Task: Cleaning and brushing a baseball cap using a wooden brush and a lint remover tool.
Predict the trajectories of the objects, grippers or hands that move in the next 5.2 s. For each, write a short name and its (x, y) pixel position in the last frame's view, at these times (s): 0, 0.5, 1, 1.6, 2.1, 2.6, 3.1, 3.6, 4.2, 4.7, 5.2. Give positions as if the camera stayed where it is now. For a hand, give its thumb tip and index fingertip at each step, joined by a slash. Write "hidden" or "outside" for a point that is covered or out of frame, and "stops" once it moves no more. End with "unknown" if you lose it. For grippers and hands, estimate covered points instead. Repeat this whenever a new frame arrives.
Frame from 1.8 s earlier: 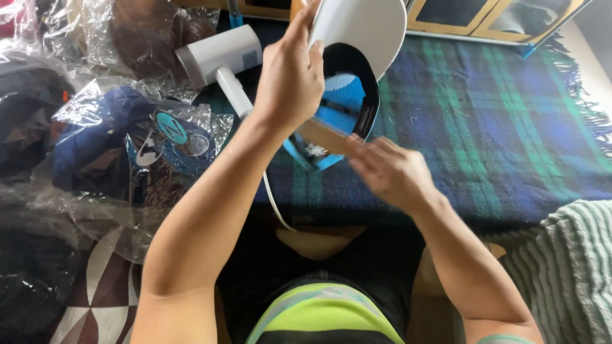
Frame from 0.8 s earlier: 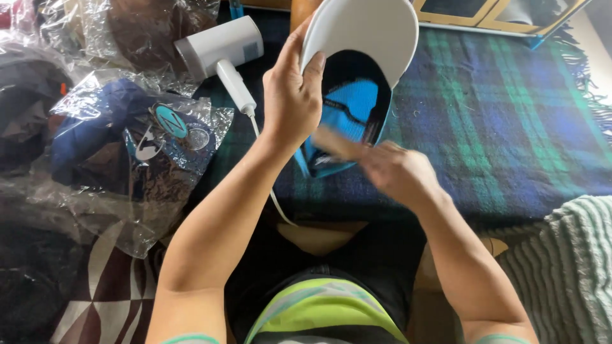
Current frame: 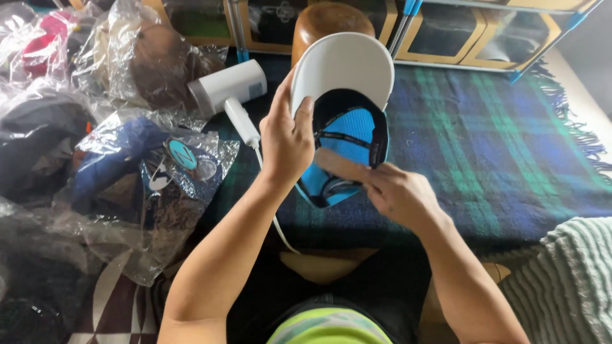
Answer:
blue and white baseball cap: (342, 113) (341, 118) (342, 112) (321, 114) (311, 127) (343, 135) (341, 152) (330, 140) (336, 158) (336, 160) (331, 157)
wooden brush: (348, 168) (343, 163) (376, 139) (364, 141) (389, 151) (449, 104) (412, 129) (331, 165) (368, 119) (347, 156) (343, 150)
left hand: (307, 101)/(299, 68) (307, 106)/(299, 71) (308, 99)/(301, 63) (282, 130)/(255, 106) (270, 146)/(240, 133) (313, 190)/(286, 175) (302, 178)/(304, 178) (302, 184)/(304, 182) (299, 187)/(301, 186) (299, 183)/(300, 185) (296, 179)/(297, 181)
right hand: (374, 182)/(371, 179) (366, 181)/(359, 169) (393, 168)/(387, 151) (380, 181)/(372, 169) (379, 175)/(400, 184) (399, 133)/(416, 142) (393, 154)/(410, 142) (348, 180)/(343, 171) (372, 149)/(372, 146) (362, 169)/(368, 174) (361, 166)/(363, 161)

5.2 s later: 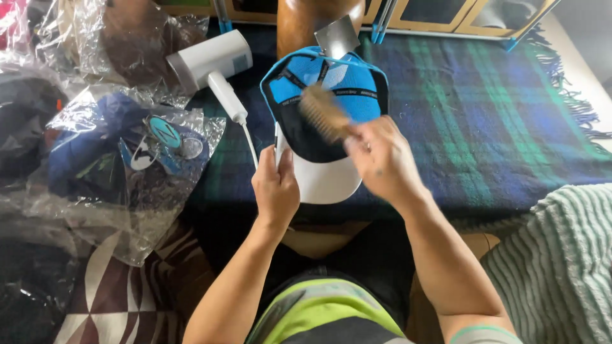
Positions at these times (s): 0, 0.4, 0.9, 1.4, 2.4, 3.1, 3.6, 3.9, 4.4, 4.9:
blue and white baseball cap: (320, 126) (324, 125) (331, 115) (336, 124) (321, 83) (338, 69) (341, 87) (348, 97) (330, 105) (318, 93)
wooden brush: (333, 118) (344, 122) (323, 133) (396, 43) (330, 101) (339, 131) (326, 153) (338, 107) (366, 63) (433, 74)
left hand: (284, 151)/(286, 152) (285, 149)/(285, 146) (286, 145)/(286, 145) (312, 92)/(298, 101) (292, 119)/(289, 103) (296, 71)/(296, 59) (301, 76)/(305, 66) (302, 113)/(293, 80) (299, 127)/(286, 96) (272, 107)/(263, 85)
right hand: (351, 135)/(353, 130) (362, 142)/(360, 133) (345, 156)/(345, 145) (379, 96)/(400, 86) (350, 131)/(344, 123) (359, 160)/(358, 146) (352, 170)/(346, 158) (356, 144)/(360, 117) (374, 114)/(367, 91) (420, 109)/(442, 92)

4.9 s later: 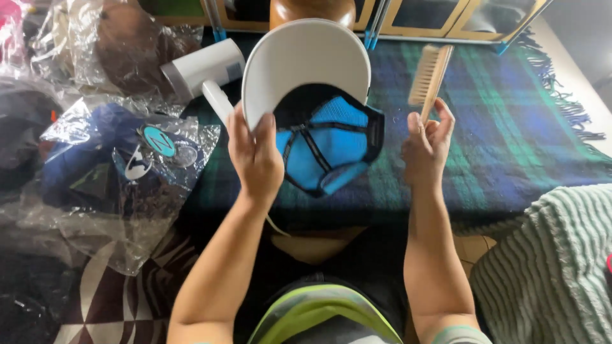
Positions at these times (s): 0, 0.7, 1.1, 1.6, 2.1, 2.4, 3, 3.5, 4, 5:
blue and white baseball cap: (314, 107) (328, 137) (328, 145) (325, 78) (322, 8) (322, 25) (316, 70) (320, 39) (328, 30) (306, 115)
wooden brush: (428, 86) (413, 124) stops
left hand: (268, 121)/(260, 100) (294, 177)/(301, 171) (283, 123)/(272, 121) (277, 61)/(278, 42) outside outside/(290, 6) (254, 44)/(256, 37) (268, 12)/(274, 15) outside (288, 176)/(271, 150)
right hand: (415, 121)/(437, 104) (421, 133)/(423, 133) (377, 110)/(375, 115) (381, 65)/(380, 57) outside (372, 15)/(365, 19) (377, 39)/(365, 39) (373, 21)/(362, 21) outside (366, 81)/(377, 74)

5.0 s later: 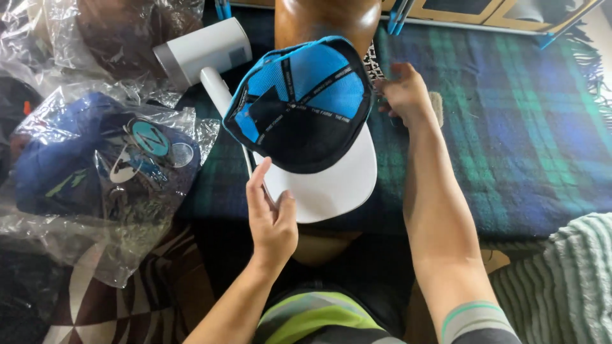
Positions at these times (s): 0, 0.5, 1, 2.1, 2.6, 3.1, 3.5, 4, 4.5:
blue and white baseball cap: (308, 129) (319, 129) (314, 143) (321, 149) (321, 149) (321, 149) (324, 141) (323, 141) (319, 137)
black and white patterned cap insert: (374, 67) (362, 128) (317, 128) (327, 107) (318, 117) (311, 111) (321, 127) stops
left hand: (285, 190)/(267, 161) (304, 188)/(292, 162) (299, 190)/(280, 161) (323, 91)/(327, 98) (287, 123)/(266, 99) (280, 140)/(269, 79) (284, 126)/(292, 112) (280, 120)/(295, 108) (282, 132)/(290, 115)
right hand: (381, 75)/(394, 66) (416, 125)/(403, 103) (385, 123)/(374, 105) (361, 111)/(369, 63) (365, 132)/(359, 102) (361, 108)/(347, 89) (356, 126)/(349, 112) (379, 132)/(342, 111) (342, 137)/(356, 115)

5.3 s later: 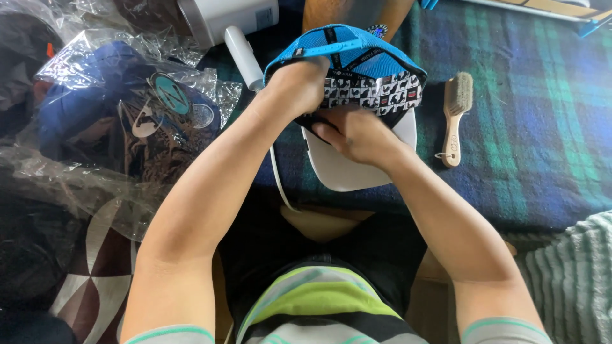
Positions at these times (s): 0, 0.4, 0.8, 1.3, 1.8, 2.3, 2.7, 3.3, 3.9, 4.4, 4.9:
blue and white baseball cap: (350, 105) (350, 105) (353, 104) (351, 113) (359, 111) (365, 108) (365, 108) (366, 107) (364, 107) stops
black and white patterned cap insert: (356, 94) (357, 95) (361, 94) (356, 102) (359, 98) (367, 103) (367, 105) (365, 106) (368, 110) (357, 120) (358, 120)
left hand: (309, 98)/(314, 93) (306, 92)/(323, 88) (303, 98)/(321, 91) (322, 95)/(321, 89) (347, 128)/(315, 103) (347, 125)/(324, 90) (337, 115)/(323, 99) (343, 146)/(328, 132) (343, 116)/(340, 110) (340, 144)/(330, 134) (329, 132)/(320, 125)
right hand: (320, 126)/(319, 125) (320, 129)/(316, 128) (316, 128)/(316, 119) (403, 94)/(415, 78) (396, 89)/(400, 63) (414, 96)/(409, 76) (408, 109)/(411, 91) (412, 99)/(401, 116) (379, 143)/(380, 134) (377, 141)/(387, 131) (379, 137)/(379, 133)

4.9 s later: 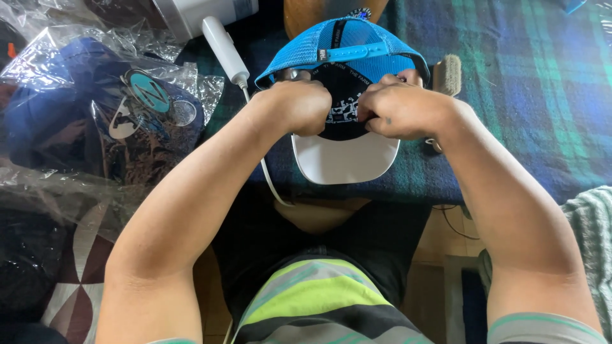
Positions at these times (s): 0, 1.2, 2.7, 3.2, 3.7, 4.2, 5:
blue and white baseball cap: (344, 97) (337, 92) (336, 87) (333, 88) (333, 88) (327, 91) (361, 96)
black and white patterned cap insert: (344, 110) (335, 108) (385, 81) (383, 80) (383, 80) (318, 110) (379, 108)
left hand: (315, 124)/(306, 118) (301, 104)/(304, 109) (270, 81)/(279, 102) (275, 84)/(277, 100) (271, 87)/(276, 93) (278, 97)/(289, 87) (355, 118)/(368, 110)
right hand: (366, 127)/(367, 122) (367, 116)/(365, 119) (303, 104)/(301, 109) (296, 104)/(290, 100) (295, 107)/(290, 108) (334, 107)/(350, 115) (403, 120)/(412, 117)

